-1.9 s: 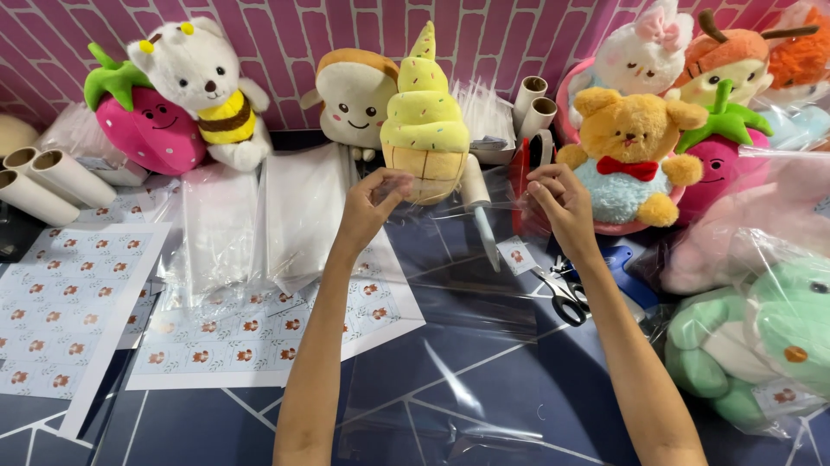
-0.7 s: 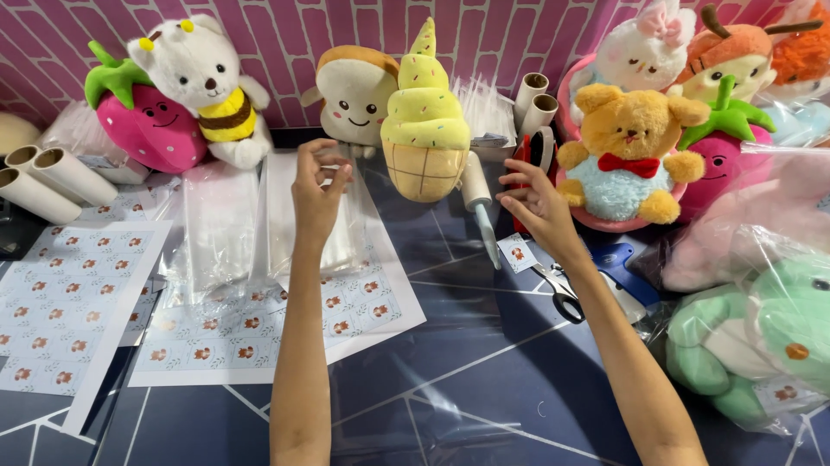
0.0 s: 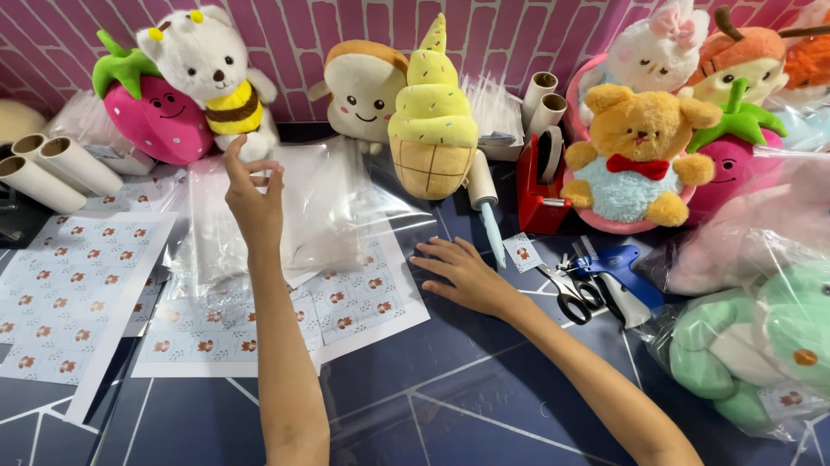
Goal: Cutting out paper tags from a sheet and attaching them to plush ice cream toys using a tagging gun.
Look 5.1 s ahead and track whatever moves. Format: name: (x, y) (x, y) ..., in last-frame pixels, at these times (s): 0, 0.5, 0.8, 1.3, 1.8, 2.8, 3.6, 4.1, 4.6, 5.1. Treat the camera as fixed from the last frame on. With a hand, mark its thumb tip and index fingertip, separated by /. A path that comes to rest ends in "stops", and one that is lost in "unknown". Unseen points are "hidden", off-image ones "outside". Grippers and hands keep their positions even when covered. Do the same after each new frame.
yellow ice cream plush: (432, 123) (432, 123) (432, 123) (432, 119) (448, 179) (445, 255) stops
small paper tag with bear print: (523, 252) (523, 252) (523, 252) (523, 252) (523, 252) (526, 253) (461, 190) (428, 174) (424, 171) (420, 173)
blue tagging gun: (620, 272) (620, 272) (620, 272) (620, 272) (620, 272) (620, 272) (620, 272) (609, 265) (600, 261) (618, 203)
left hand: (275, 171)/(244, 141) (400, 224)/(393, 205) (397, 238)/(396, 212) (392, 231)/(388, 206) (376, 182)/(391, 174) (426, 214)/(403, 205) (458, 191)/(448, 191) (424, 172)/(421, 170) (418, 171)/(418, 159) (418, 173)/(418, 146)
right hand: (424, 284)/(413, 262) (423, 280)/(407, 261) (461, 217)/(454, 197) (430, 139)/(473, 119) (468, 196)/(479, 166) (524, 255)/(539, 245) (487, 192)/(480, 181) (599, 281)/(631, 273) (585, 278)/(616, 242) (602, 225)/(629, 165)

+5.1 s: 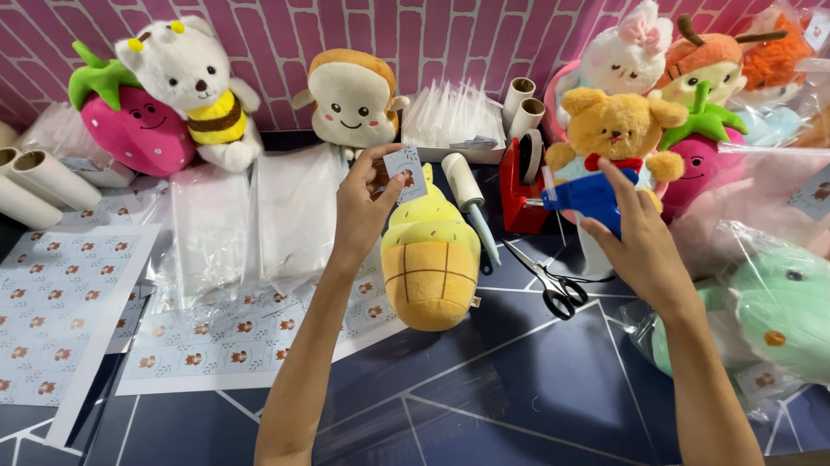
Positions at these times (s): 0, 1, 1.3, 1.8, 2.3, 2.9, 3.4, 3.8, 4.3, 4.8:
small paper tag with bear print: (405, 175) (425, 159) (444, 178) (456, 179) (410, 151) (425, 153) (430, 156) (431, 155) (433, 153) (434, 149)
blue tagging gun: (594, 198) (529, 139) (501, 159) (506, 165) (494, 178) (479, 201) (478, 205) stops
left hand: (402, 176)/(401, 150) (410, 143)/(409, 147) (436, 155)/(437, 162) (443, 157)/(445, 152) (394, 142)/(400, 138) (415, 150)/(417, 140) (421, 152)/(422, 143) (423, 152)/(420, 142) (425, 151)/(419, 145) (422, 150)/(420, 148)
right hand: (580, 220)/(602, 162) (496, 149)/(503, 132) (449, 177)/(464, 154) (456, 173)/(466, 170) (449, 187)/(445, 162) (445, 193)/(448, 180) (446, 196)/(447, 194) stops

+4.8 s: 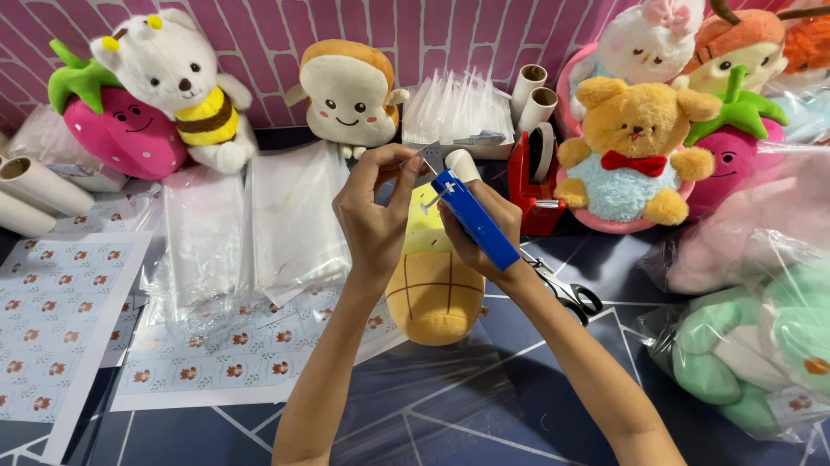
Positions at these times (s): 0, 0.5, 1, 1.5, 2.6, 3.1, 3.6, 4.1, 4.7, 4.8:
yellow ice cream plush: (434, 272) (434, 272) (434, 272) (434, 272) (432, 264) (439, 241) (429, 222) (427, 209) (430, 200) (431, 201)
small paper tag with bear print: (429, 159) (425, 160) (439, 160) (444, 159) (495, 158) (474, 157) (458, 131) (464, 124) (479, 116) (483, 115)
blue tagging gun: (476, 220) (472, 217) (475, 211) (491, 198) (529, 175) (514, 176) (500, 168) (500, 165) (505, 157) (509, 157)
left hand: (417, 157)/(415, 155) (412, 160)/(411, 155) (428, 172)/(430, 165) (432, 169)/(435, 158) (419, 181)/(390, 192) (452, 201)/(429, 185) (440, 207)/(427, 155) (433, 200)/(409, 142) (436, 175)/(418, 150) (435, 177)/(416, 148)
right hand: (445, 204)/(443, 207) (444, 202)/(442, 205) (446, 198)/(447, 203) (439, 206)/(439, 209) (489, 194)/(494, 190) (464, 193)/(472, 184) (435, 192)/(447, 171) (439, 185)/(453, 165) (449, 171)/(460, 158) (447, 171)/(463, 156)

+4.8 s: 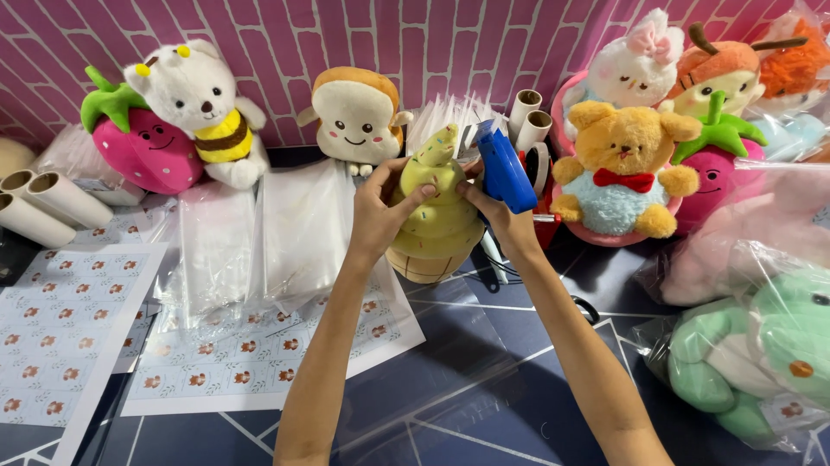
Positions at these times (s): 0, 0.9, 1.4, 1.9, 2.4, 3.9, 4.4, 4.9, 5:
yellow ice cream plush: (433, 212) (427, 220) (429, 226) (426, 227) (412, 218) (419, 228) stops
small paper tag with bear print: (481, 133) (451, 144) (455, 145) (454, 145) (466, 155) (472, 195) (470, 194) stops
blue tagging gun: (506, 171) (486, 186) (487, 190) (487, 189) (516, 180) (474, 244) stops
left hand: (437, 189)/(419, 163) (449, 194)/(419, 188) (451, 205)/(434, 179) (451, 194)/(432, 183) (423, 188)/(403, 169) (435, 198)/(419, 181) (438, 204)/(421, 188) stops
right hand: (449, 184)/(463, 171) (441, 204)/(450, 189) (447, 198)/(454, 184) (442, 196)/(449, 180) (473, 199)/(480, 198) (467, 241)/(473, 224) (465, 250)/(473, 217) (460, 245)/(471, 215) (457, 245)/(468, 216)

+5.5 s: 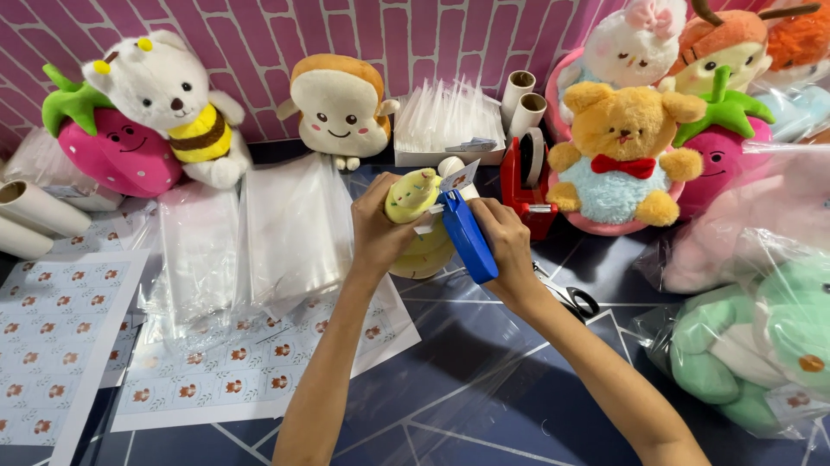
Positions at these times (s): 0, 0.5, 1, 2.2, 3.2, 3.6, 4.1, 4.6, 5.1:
yellow ice cream plush: (419, 228) (417, 219) (419, 214) (423, 209) (426, 208) stops
left hand: (435, 208)/(416, 192) (425, 221)/(422, 178) (427, 227)/(422, 200) (430, 221)/(433, 184) (431, 219)/(437, 190) (430, 218)/(437, 184) (434, 216)/(435, 182) (435, 216)/(438, 185) (446, 210)/(440, 182)
right hand: (454, 236)/(463, 208) (450, 236)/(463, 212) (446, 238)/(460, 218) (456, 225)/(468, 214) (452, 231)/(466, 211) (455, 228)/(469, 211) (458, 225)/(471, 205) (461, 217)/(479, 209) (474, 215)/(491, 218)

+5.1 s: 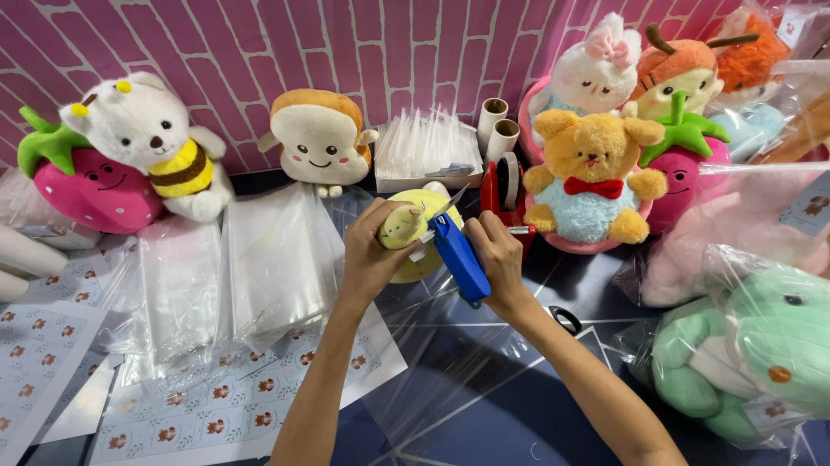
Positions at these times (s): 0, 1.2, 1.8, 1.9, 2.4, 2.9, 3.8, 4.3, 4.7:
yellow ice cream plush: (410, 236) (411, 234) (413, 233) (412, 232) (408, 230) (407, 227) (409, 229) (389, 218) (399, 214)
small paper tag with bear print: (451, 201) (452, 199) (450, 196) (448, 194) (449, 196) (450, 203) (446, 198) (401, 184) (411, 178)
blue tagging gun: (459, 258) (459, 256) (458, 253) (459, 252) (459, 243) (461, 241) (466, 239) (509, 214) (551, 233)
left hand: (424, 239)/(417, 212) (422, 235)/(416, 207) (420, 234)/(415, 208) (419, 231)/(413, 208) (417, 218)/(404, 193) (422, 207)/(399, 188) (417, 197)/(399, 192) (380, 188)/(354, 175) (384, 188)/(358, 163)
right hand: (453, 241)/(470, 243) (443, 238)/(460, 233) (441, 239)/(459, 235) (442, 246)/(457, 237) (440, 246)/(446, 238) (438, 242)/(441, 245) (440, 243)/(442, 251) (466, 218)/(468, 230) (521, 241)/(538, 241)

